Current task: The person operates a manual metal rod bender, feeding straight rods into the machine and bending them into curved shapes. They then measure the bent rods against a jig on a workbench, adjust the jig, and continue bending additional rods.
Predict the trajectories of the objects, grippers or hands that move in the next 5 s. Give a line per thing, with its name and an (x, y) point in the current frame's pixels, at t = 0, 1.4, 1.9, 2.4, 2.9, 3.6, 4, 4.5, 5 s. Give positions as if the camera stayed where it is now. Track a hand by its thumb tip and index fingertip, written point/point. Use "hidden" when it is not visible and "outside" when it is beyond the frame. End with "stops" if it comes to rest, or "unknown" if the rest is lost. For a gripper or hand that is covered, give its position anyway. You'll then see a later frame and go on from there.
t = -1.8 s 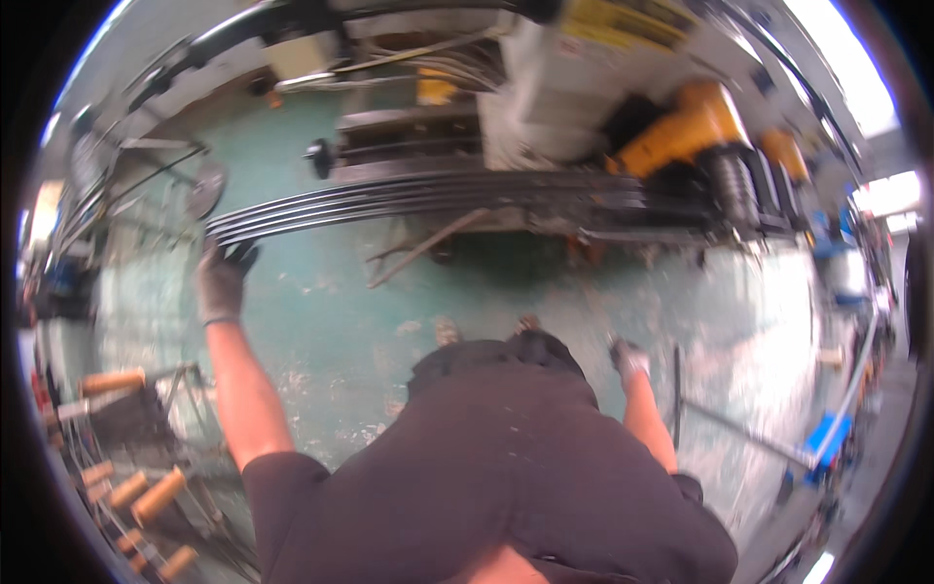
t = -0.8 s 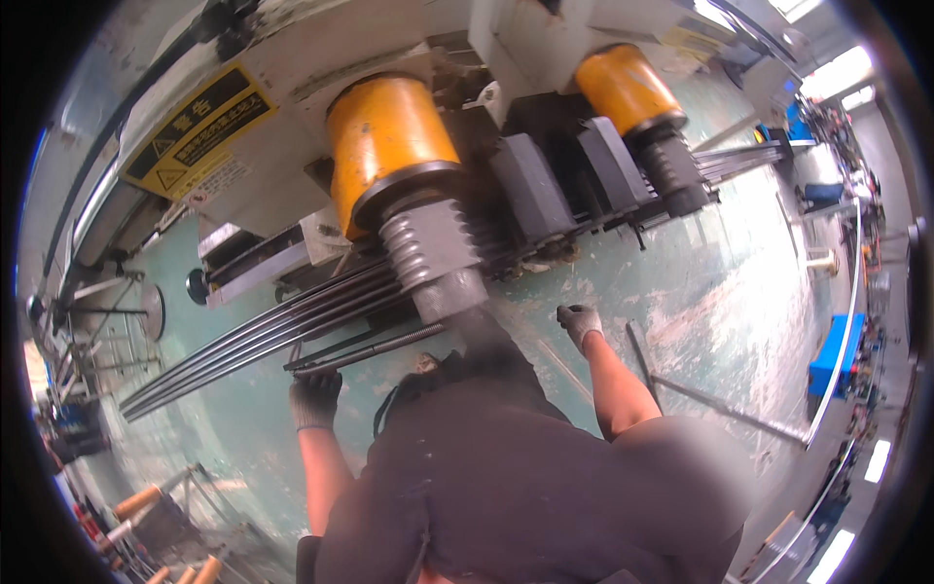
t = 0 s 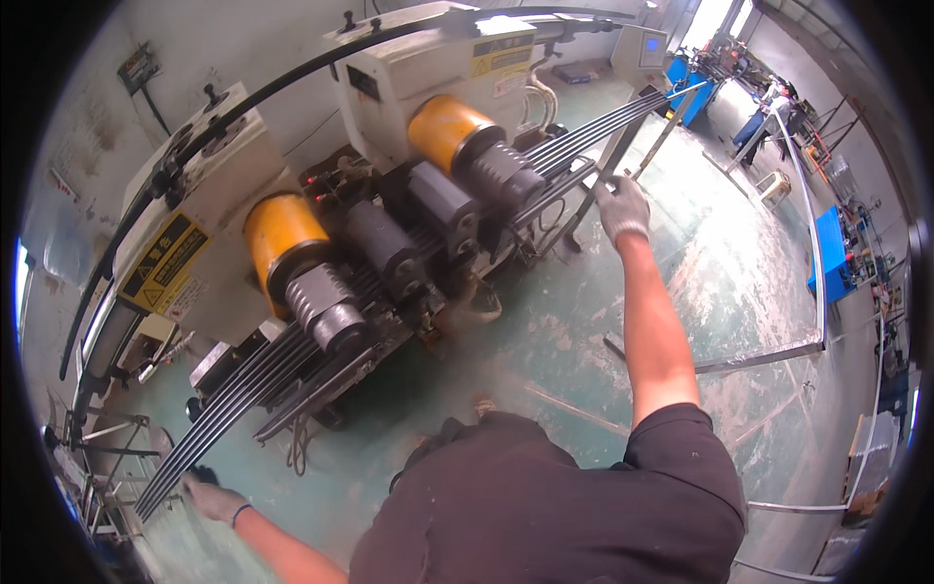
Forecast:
bundle of black metal rods: (423, 251) (396, 281) (418, 268) (420, 254) (423, 250) (419, 253) (424, 270) (433, 271) (424, 269)
right hand: (597, 185)/(608, 182) outside outside outside outside outside outside (511, 226)/(507, 221) (461, 207)/(448, 204)

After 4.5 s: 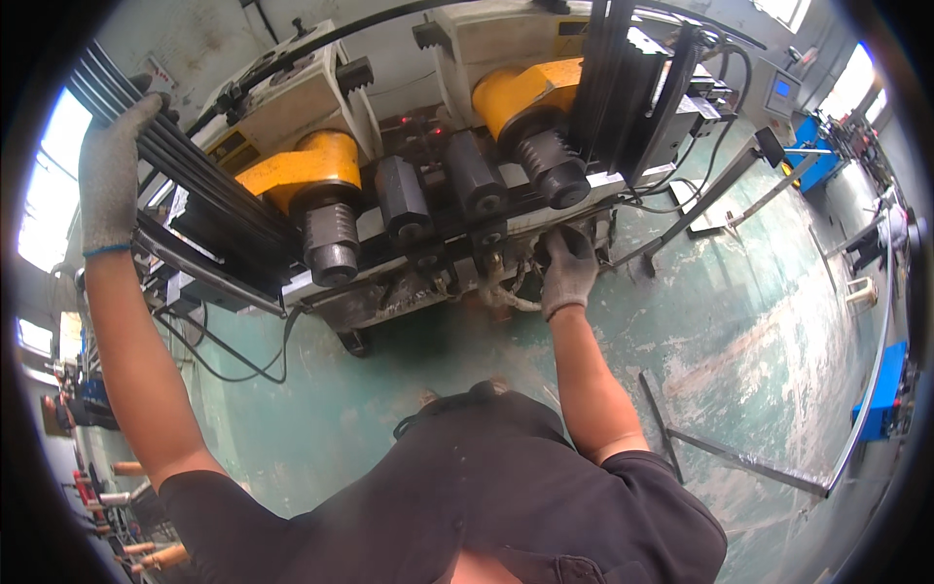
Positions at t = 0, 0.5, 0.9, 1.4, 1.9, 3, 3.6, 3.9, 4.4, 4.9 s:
bundle of black metal rods: (460, 241) (461, 236) (440, 338) (353, 483) (317, 562) outside outside outside outside outside
left hand: (150, 95)/(155, 86) (159, 83)/(147, 77) (90, 350)/(92, 335) outside outside outside unknown
right hand: (555, 222)/(556, 217) (520, 187)/(510, 181) (547, 277)/(534, 269) (314, 399)/(314, 380) (222, 515)/(224, 514) outside outside outside outside outside

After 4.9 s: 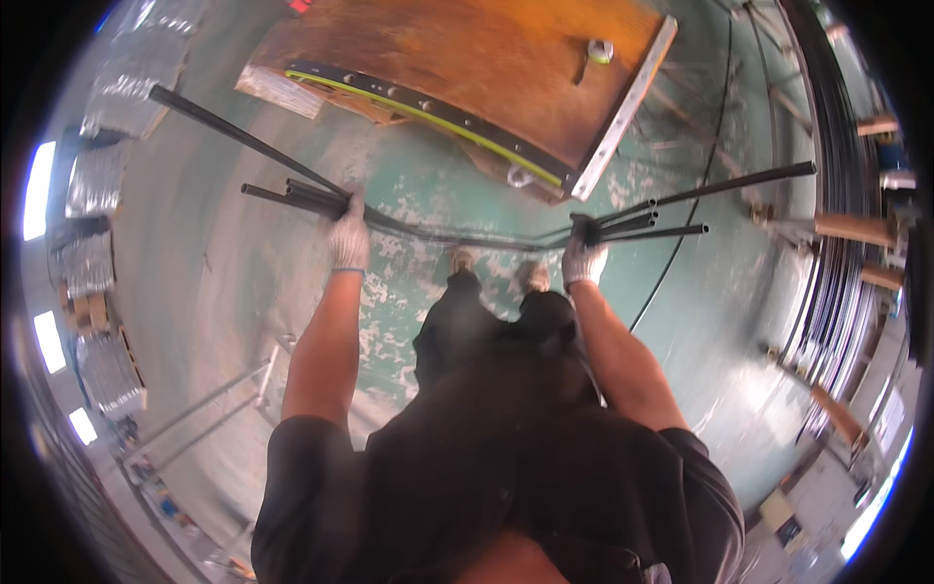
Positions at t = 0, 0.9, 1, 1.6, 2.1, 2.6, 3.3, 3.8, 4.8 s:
bundle of black metal rods: (470, 239) (467, 155) (468, 155) (401, 103) stops
U-shaped black metal rod: hidden hidden hidden (469, 177) (479, 203) (521, 277) (636, 111) (607, 95) (612, 109)
left hand: (359, 190)/(358, 188) (388, 141)/(383, 136) (387, 142)/(383, 137) (373, 134)/(373, 135) (353, 147)/(353, 143) (335, 194)/(336, 189) (491, 96)/(463, 89) (582, 137)/(568, 126) (604, 175)/(593, 160)
right hand: (578, 219)/(571, 219) (553, 215)/(565, 219) (553, 215)/(565, 219) (565, 234)/(576, 231) (599, 223)/(598, 228) unknown

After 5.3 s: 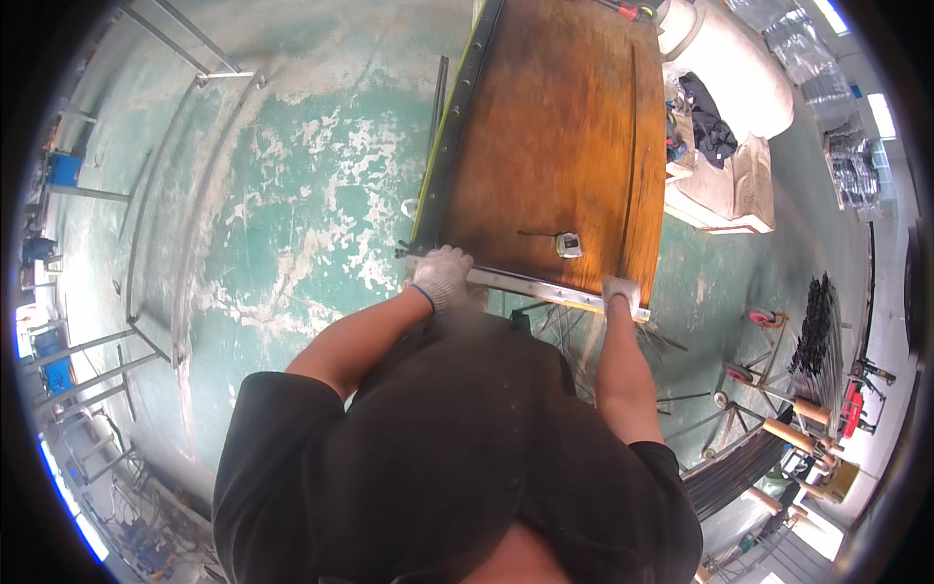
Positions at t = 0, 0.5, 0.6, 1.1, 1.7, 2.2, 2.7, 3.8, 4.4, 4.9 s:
U-shaped black metal rod: (533, 280) (583, 286) (594, 295) (562, 267) (540, 277) (531, 278) (528, 279) (533, 276) (529, 276) (557, 264)
left hand: (457, 283)/(465, 269) (504, 258)/(503, 247) (501, 255)/(501, 244) (463, 251)/(466, 242) (469, 266)/(473, 257) (483, 269)/(485, 262) (465, 280)/(467, 268) (456, 284)/(464, 272) (461, 290)/(468, 276) (408, 271)/(409, 262)
right hand: (611, 286)/(616, 289) (758, 259)/(734, 221) (733, 252)/(724, 215) (471, 240)/(482, 222) (510, 271)/(515, 269) (479, 266)/(482, 263) (606, 281)/(621, 274) (612, 286)/(620, 279) (613, 283)/(621, 279) (688, 232)/(667, 224)

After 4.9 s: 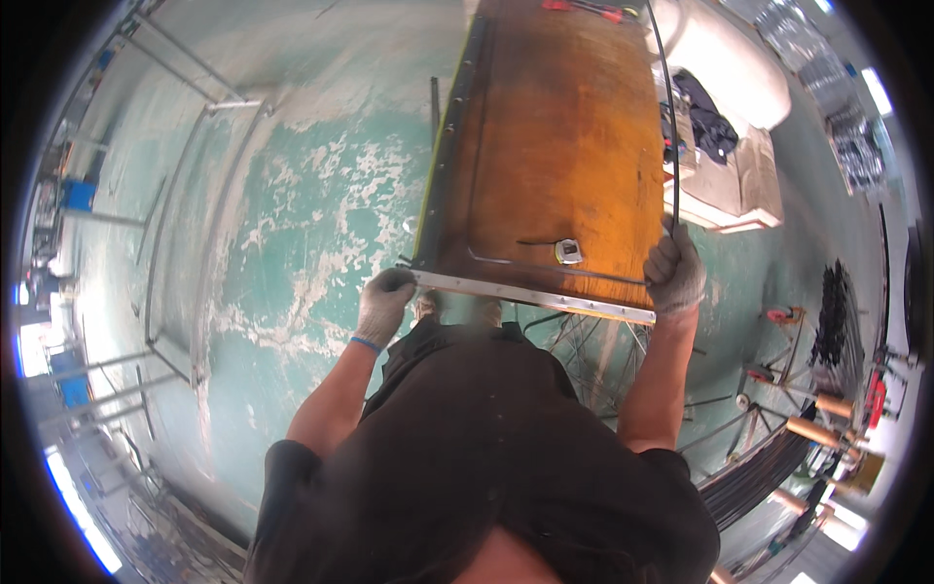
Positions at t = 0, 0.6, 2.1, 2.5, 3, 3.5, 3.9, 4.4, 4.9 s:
U-shaped black metal rod: (555, 270) (518, 150) (268, 353) (231, 327) (228, 222) (248, 172) (253, 162) (247, 163) (221, 203)
left hand: (410, 287)/(412, 278) (275, 195)/(286, 174) (245, 249)/(249, 248) (269, 197)/(269, 197) (287, 132)/(288, 135) (325, 107)/(326, 109) (312, 115)/(315, 115) (300, 117)/(302, 118) (268, 137)/(270, 139)
right hand: (684, 226)/(662, 220) (558, 186)/(551, 157) (406, 270)/(410, 253) (406, 288)/(438, 269) (400, 296)/(432, 303) (404, 280)/(416, 303) (427, 276)/(418, 295) (414, 279)/(410, 286) (396, 253)/(398, 254)

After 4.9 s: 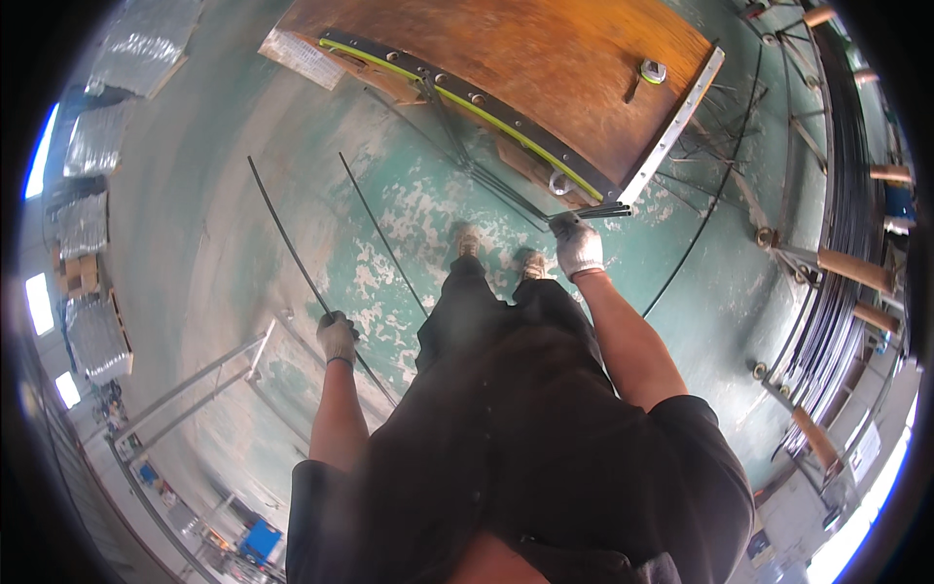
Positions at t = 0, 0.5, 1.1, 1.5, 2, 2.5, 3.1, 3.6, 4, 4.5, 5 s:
U-shaped black metal rod: (385, 394) (432, 413) (452, 309) (461, 207) (499, 185) (496, 164) hidden hidden hidden hidden hidden
U-shaped black metal rod: (508, 204) (541, 280) (632, 402) (678, 404) (765, 343) (806, 203) (780, 153) (780, 117) (693, 153) (655, 126) (644, 122)
left hand: (339, 311)/(341, 311) (375, 333)/(375, 333) (393, 254)/(391, 251) (492, 236)/(497, 231) (563, 202)/(562, 198) (558, 221)/(545, 203) (680, 37)/(670, 31) (628, 115)/(627, 121) (549, 153)/(538, 153) (627, 168)/(616, 155) (610, 171)/(604, 165)
right hand: (559, 224)/(557, 224) (569, 260)/(570, 256) (670, 374)/(672, 369) (733, 380)/(728, 380) (817, 335)/(814, 334) unknown

